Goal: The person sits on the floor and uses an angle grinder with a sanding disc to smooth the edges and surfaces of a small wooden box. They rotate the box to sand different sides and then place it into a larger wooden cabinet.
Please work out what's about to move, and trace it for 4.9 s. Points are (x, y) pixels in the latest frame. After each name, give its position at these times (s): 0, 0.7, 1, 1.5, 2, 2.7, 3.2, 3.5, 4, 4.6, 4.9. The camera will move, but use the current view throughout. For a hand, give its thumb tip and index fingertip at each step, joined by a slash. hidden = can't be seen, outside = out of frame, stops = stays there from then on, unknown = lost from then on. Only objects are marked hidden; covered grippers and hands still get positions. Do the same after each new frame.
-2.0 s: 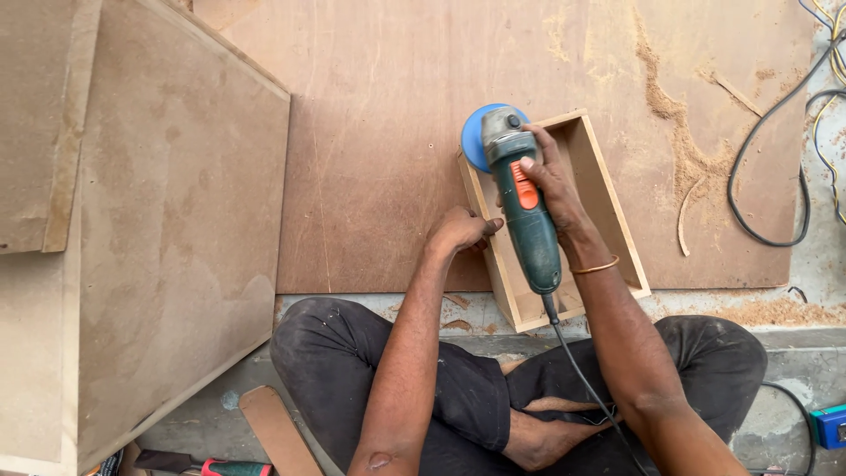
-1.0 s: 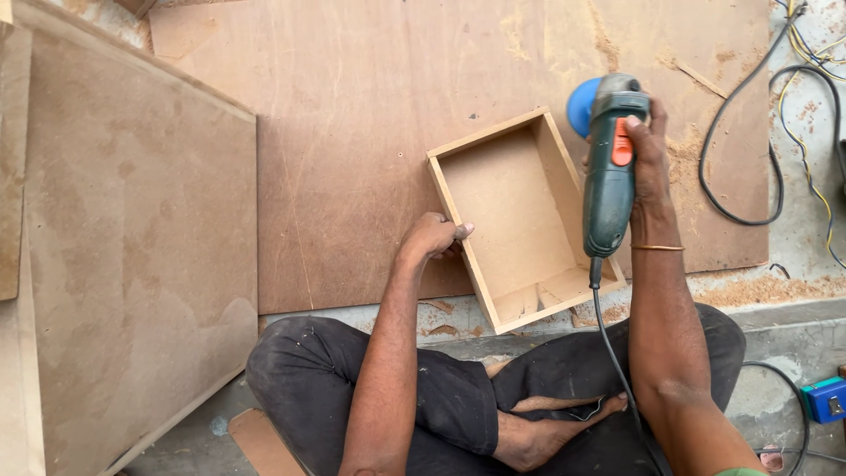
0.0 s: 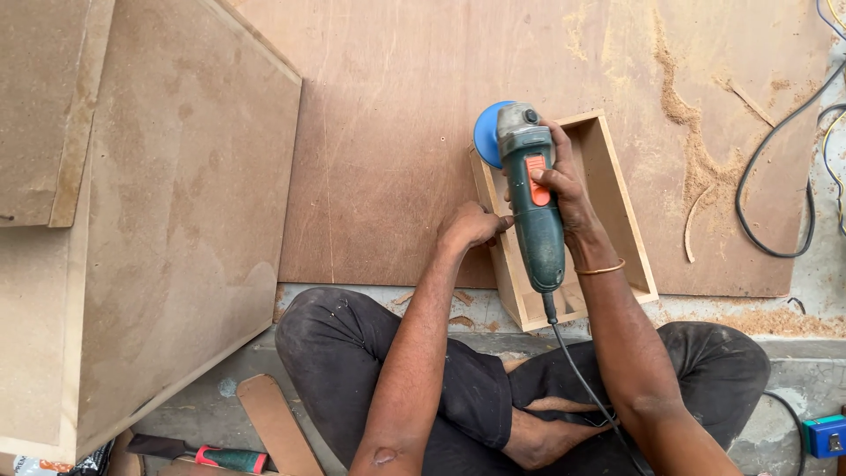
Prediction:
green angle grinder with blue sanding disc: (530, 194) (651, 173) (768, 270) (840, 279) (823, 278) (826, 273) (826, 264) (722, 249) (551, 208) (568, 181) (601, 171)
small open wooden box: (566, 219) (554, 222) (559, 220) (658, 233) (655, 226) (656, 226) (581, 208) (553, 209) (561, 206) (548, 205) (546, 207)
left hand: (511, 223)/(494, 237) (506, 227)/(482, 222) (482, 214)/(493, 216) (687, 220)/(663, 206) (693, 214)/(668, 204) (694, 214)/(677, 197) (519, 233)/(526, 224) (492, 228)/(464, 197) (513, 230)/(492, 241) (505, 230)/(496, 241) (503, 230)/(494, 240)
right hand: (536, 174)/(542, 118) (666, 145)/(700, 105) (812, 258)/(792, 213) outside outside outside/(842, 226) outside/(842, 226) (772, 250)/(742, 189) (557, 187)/(554, 134) (567, 159)/(575, 105) (610, 144)/(622, 93)

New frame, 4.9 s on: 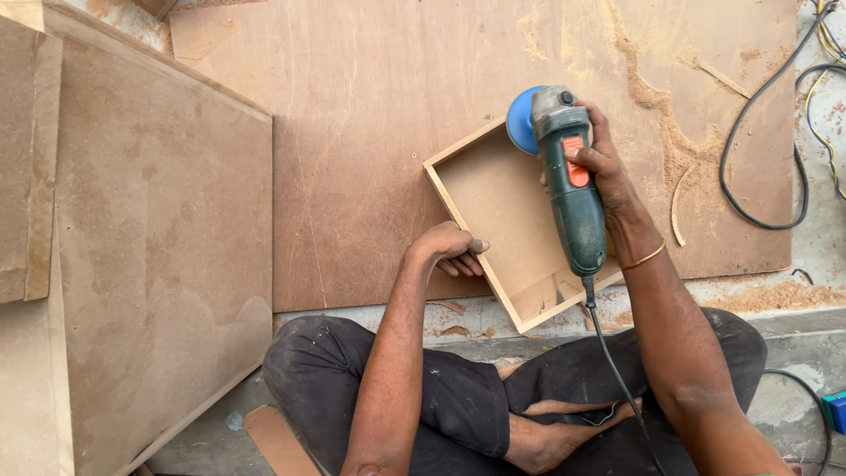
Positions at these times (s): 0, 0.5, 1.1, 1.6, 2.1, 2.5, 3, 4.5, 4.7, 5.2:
green angle grinder with blue sanding disc: (568, 178) (609, 203) (529, 198) (493, 216) (535, 192) (582, 185) (710, 258) (727, 245) stops
small open wooden box: (525, 216) (523, 217) (527, 215) (533, 216) (525, 217) (525, 216) (503, 200) (439, 214) (437, 212) (430, 208)
left hand: (485, 244)/(479, 254) (485, 245)/(479, 254) (487, 244)/(482, 258) (488, 246)/(483, 259) (486, 247)/(481, 259) (484, 245)/(479, 255) (447, 201)/(441, 152) (443, 221)/(429, 193) (440, 222)/(426, 196) (432, 221)/(417, 194)
right hand: (570, 153)/(579, 99) (615, 177)/(626, 121) (528, 191)/(533, 120) (488, 201)/(481, 144) (529, 173)/(533, 116) (587, 161)/(592, 106) (754, 240)/(701, 200) (781, 223)/(731, 186) (776, 223)/(728, 188) (777, 225)/(723, 192)

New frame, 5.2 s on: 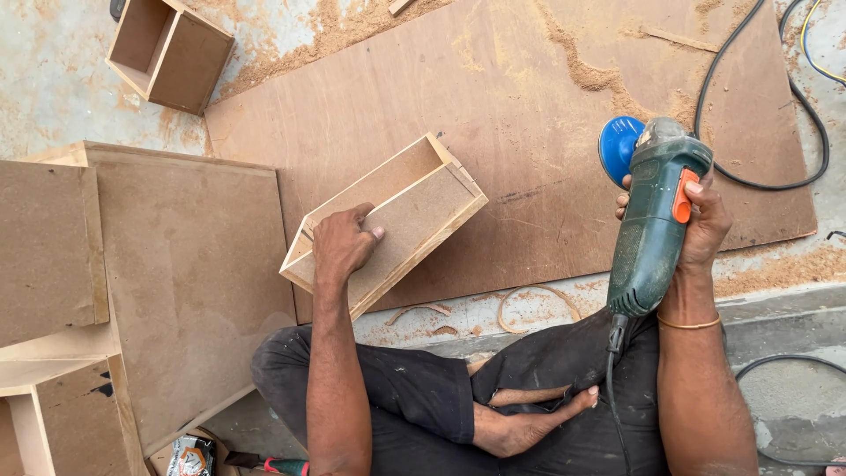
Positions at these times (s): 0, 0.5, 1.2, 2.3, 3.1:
green angle grinder with blue sanding disc: (654, 214) (662, 209) (583, 225) (497, 200) (578, 231)
small open wooden box: (385, 222) (415, 223) (510, 211) (509, 235) (517, 236)
left hand: (385, 232)/(375, 212) (440, 246)/(426, 232) (471, 257)/(457, 250) (478, 256)/(477, 271) (483, 257)/(480, 272)
right hand: (694, 185)/(651, 161) (701, 180)/(669, 152) (590, 218)/(595, 146) (485, 179)/(499, 133) (577, 204)/(594, 155)

